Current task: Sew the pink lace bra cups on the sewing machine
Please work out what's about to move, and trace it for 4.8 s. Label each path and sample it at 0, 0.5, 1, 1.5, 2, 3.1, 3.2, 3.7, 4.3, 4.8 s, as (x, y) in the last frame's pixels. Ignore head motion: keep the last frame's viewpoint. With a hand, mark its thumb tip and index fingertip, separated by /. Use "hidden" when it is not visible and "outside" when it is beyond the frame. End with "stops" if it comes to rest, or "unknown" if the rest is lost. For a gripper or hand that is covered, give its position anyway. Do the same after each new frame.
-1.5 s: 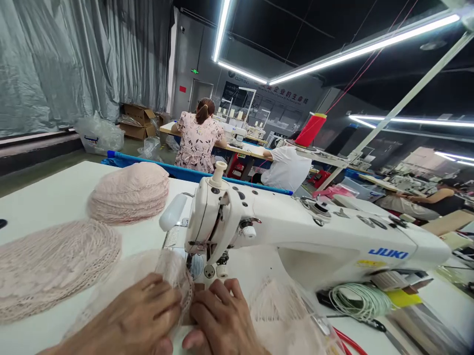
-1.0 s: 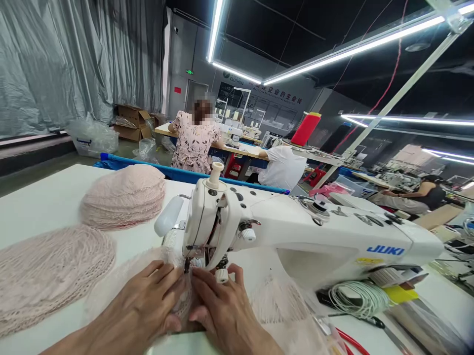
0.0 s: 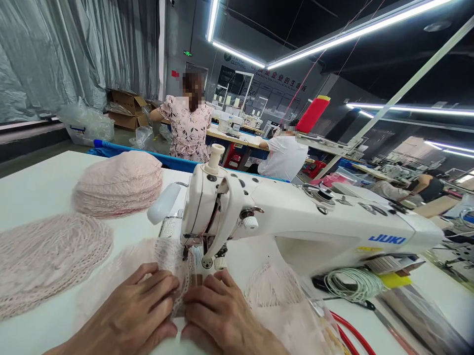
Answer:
pink lace bra cup with mesh lining: (142, 264) (140, 262) (145, 247) (146, 249) (143, 237) (138, 239) (137, 241) (125, 334) outside (168, 344)
left hand: (184, 318)/(177, 319) (189, 320)/(192, 295) unknown
right hand: (178, 329)/(187, 318) (178, 341)/(184, 293) (180, 302)/(187, 262) (185, 326)/(184, 281) (183, 308)/(185, 279) (186, 300)/(185, 283) (191, 296)/(189, 285) (187, 348)/(180, 308) (172, 333)/(188, 326) (192, 298)/(194, 312)

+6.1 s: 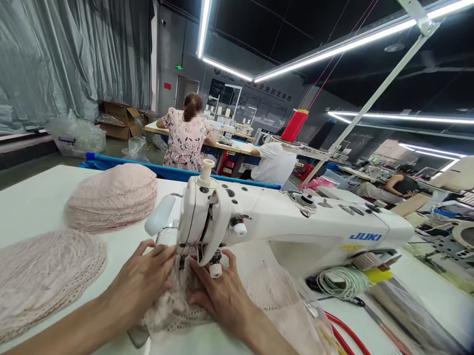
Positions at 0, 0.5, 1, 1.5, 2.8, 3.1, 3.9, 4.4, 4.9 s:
pink lace bra cup with mesh lining: (178, 296) (180, 286) (178, 285) (178, 287) (175, 260) (169, 261) (164, 255) (160, 250) (157, 244)
left hand: (178, 268)/(176, 268) (177, 321)/(186, 319) (172, 300)/(180, 314) (171, 324)/(184, 319) (180, 278)/(187, 273) (168, 288)/(181, 285) (167, 295)/(177, 291) (163, 286)/(177, 276) (169, 271)/(171, 257)
right hand: (183, 296)/(188, 263) (190, 313)/(187, 317) (187, 310)/(185, 311) (191, 324)/(189, 332) (181, 302)/(189, 263) (186, 303)/(195, 288) (176, 325)/(188, 290) (180, 311)/(188, 281) (179, 330)/(185, 291)

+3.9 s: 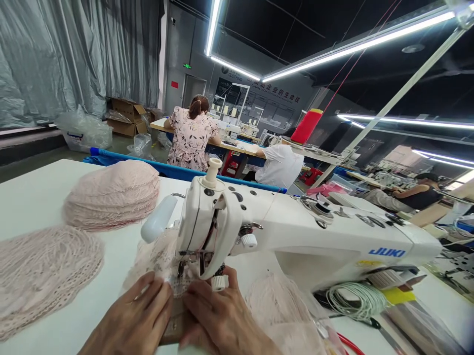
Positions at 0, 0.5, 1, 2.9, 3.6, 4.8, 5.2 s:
pink lace bra cup with mesh lining: (161, 260) (158, 254) (155, 246) hidden hidden hidden hidden
left hand: (162, 305)/(173, 300) (160, 293)/(175, 283) (166, 276)/(169, 261) unknown
right hand: (170, 342)/(185, 300) (176, 326)/(186, 290) (173, 352)/(182, 302) unknown

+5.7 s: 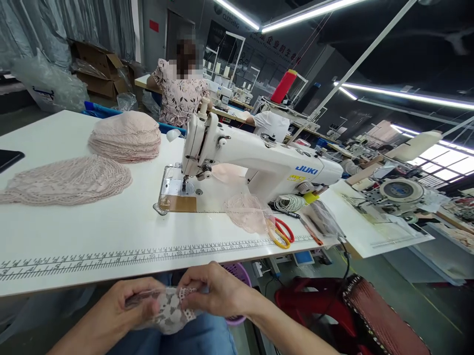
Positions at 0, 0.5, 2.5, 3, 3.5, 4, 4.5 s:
pink lace bra cup with mesh lining: (167, 309) (134, 254) (150, 186) (157, 181) stops
left hand: (167, 297)/(156, 308) (155, 227)/(143, 228) unknown
right hand: (180, 311)/(176, 298) (167, 255)/(176, 254) (193, 196)/(188, 200) (192, 190)/(186, 192) (195, 191)/(188, 192) (187, 197)/(187, 198) (182, 199)/(187, 197)

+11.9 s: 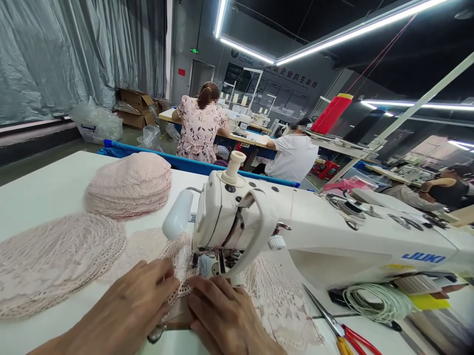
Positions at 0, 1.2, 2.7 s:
left hand: (155, 294)/(173, 295) (182, 284)/(197, 292) (186, 276)/(197, 278)
right hand: (189, 318)/(189, 302) (182, 330)/(185, 306) (203, 289)/(201, 273)

